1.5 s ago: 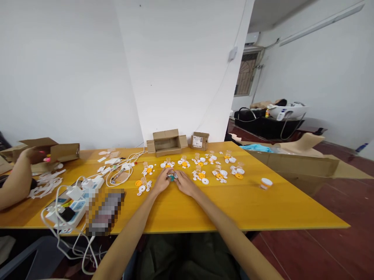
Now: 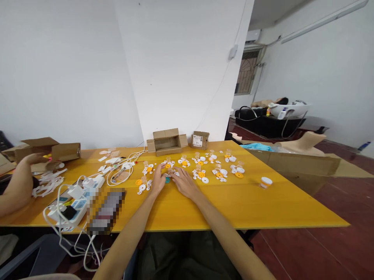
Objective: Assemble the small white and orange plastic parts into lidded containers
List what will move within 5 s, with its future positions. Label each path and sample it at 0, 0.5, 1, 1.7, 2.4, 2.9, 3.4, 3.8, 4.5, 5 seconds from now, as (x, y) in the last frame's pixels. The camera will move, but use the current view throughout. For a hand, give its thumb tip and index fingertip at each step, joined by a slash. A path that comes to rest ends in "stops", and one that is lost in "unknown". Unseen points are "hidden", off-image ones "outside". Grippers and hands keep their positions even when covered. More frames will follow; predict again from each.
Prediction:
small clear container with teal base: (168, 179) (168, 179) (168, 179) (166, 180) (170, 177) (174, 180) (175, 181) stops
left hand: (163, 176)/(167, 165) (164, 177)/(170, 169) (169, 180)/(172, 178) (166, 181)/(166, 175) (168, 179)/(168, 176) (173, 183)/(174, 178) (174, 184)/(175, 178) (176, 185)/(177, 182) stops
right hand: (173, 180)/(167, 175) (176, 179)/(173, 176) (185, 172)/(179, 170) (180, 176)/(178, 179) (176, 185)/(174, 184) (181, 174)/(179, 176) (180, 175)/(179, 176) (181, 176)/(178, 176) (184, 176)/(180, 178) (186, 177)/(181, 179)

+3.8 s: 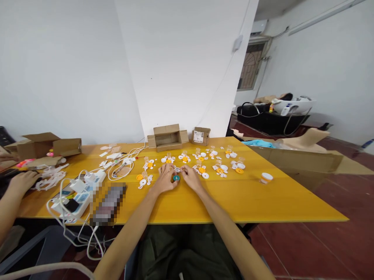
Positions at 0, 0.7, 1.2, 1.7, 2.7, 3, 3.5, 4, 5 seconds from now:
right hand: (181, 171)/(178, 172) (184, 172)/(180, 174) (186, 172)/(182, 175) (185, 174)/(181, 176) (179, 176)/(176, 178) (179, 176)/(176, 179) (179, 177)/(176, 179) (179, 177)/(176, 179) (183, 175)/(178, 174)

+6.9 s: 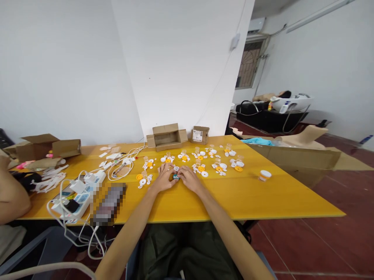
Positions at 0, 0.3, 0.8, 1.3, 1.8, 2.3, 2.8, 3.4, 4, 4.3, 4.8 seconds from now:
round white plastic lid: (176, 168) (176, 168) (176, 168) (176, 168) (176, 168) (176, 168) (176, 168) (178, 170) (181, 171) (184, 165) (183, 165)
left hand: (177, 179)/(177, 176) (177, 179)/(177, 177) (177, 180)/(177, 177) (177, 180)/(177, 177) (177, 180)/(177, 177) (173, 175)/(175, 170) (165, 171)/(169, 167) (167, 172)/(172, 169) (177, 179)/(176, 177) stops
right hand: (178, 175)/(176, 178) (178, 175)/(176, 178) (179, 176)/(176, 178) (179, 177)/(176, 179) (179, 176)/(176, 178) (180, 173)/(177, 175) (181, 173)/(175, 173) (182, 173)/(177, 173) (181, 174)/(179, 176) (182, 163)/(184, 168) (184, 162)/(184, 167)

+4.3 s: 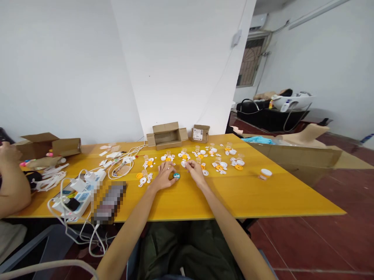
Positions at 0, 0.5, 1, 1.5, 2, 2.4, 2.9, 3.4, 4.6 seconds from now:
round white plastic lid: (184, 163) (183, 164) (176, 172) (176, 173) (176, 173) (176, 173) (176, 173) (177, 173) hidden
left hand: (176, 179)/(176, 175) (176, 179)/(176, 176) (177, 178)/(176, 173) (176, 177)/(176, 173) (177, 177)/(176, 174) (177, 178)/(175, 174) (171, 172)/(174, 168) (164, 169)/(166, 167) (168, 168)/(169, 169)
right hand: (181, 162)/(184, 167) (183, 161)/(184, 166) (174, 173)/(177, 175) (176, 176)/(175, 172) (174, 173)/(174, 174) (174, 174)/(174, 174) (175, 172)/(174, 171) (176, 176)/(173, 173) (175, 169)/(171, 171)

